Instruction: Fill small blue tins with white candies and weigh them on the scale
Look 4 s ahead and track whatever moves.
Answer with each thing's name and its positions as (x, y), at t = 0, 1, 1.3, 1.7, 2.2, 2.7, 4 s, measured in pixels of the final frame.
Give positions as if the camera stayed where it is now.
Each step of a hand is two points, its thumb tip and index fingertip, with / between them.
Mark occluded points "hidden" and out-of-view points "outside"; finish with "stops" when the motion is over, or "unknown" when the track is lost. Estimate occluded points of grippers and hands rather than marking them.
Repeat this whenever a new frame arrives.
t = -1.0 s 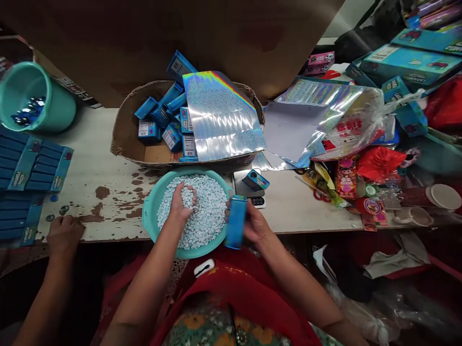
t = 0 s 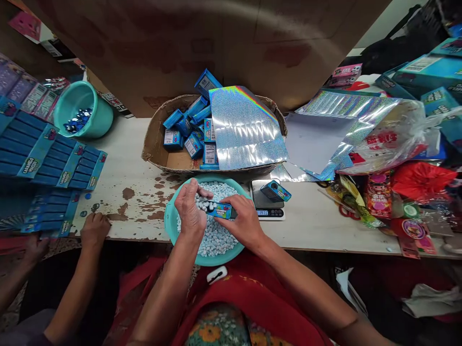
small blue candy tin: (219, 210) (231, 207) (234, 202) (235, 209) (219, 212) (220, 210) (223, 212)
left hand: (197, 180)/(201, 192) (179, 186)/(192, 188) (214, 205)/(209, 202) (207, 197)/(206, 201) (195, 189)/(198, 194) (201, 184)/(204, 189) (195, 193)/(196, 198)
right hand: (216, 217)/(220, 205) (226, 214)/(232, 199) (230, 211)/(236, 199) (232, 216)/(237, 205) (213, 217)/(218, 205) (218, 212)/(220, 203) (222, 220)/(225, 209)

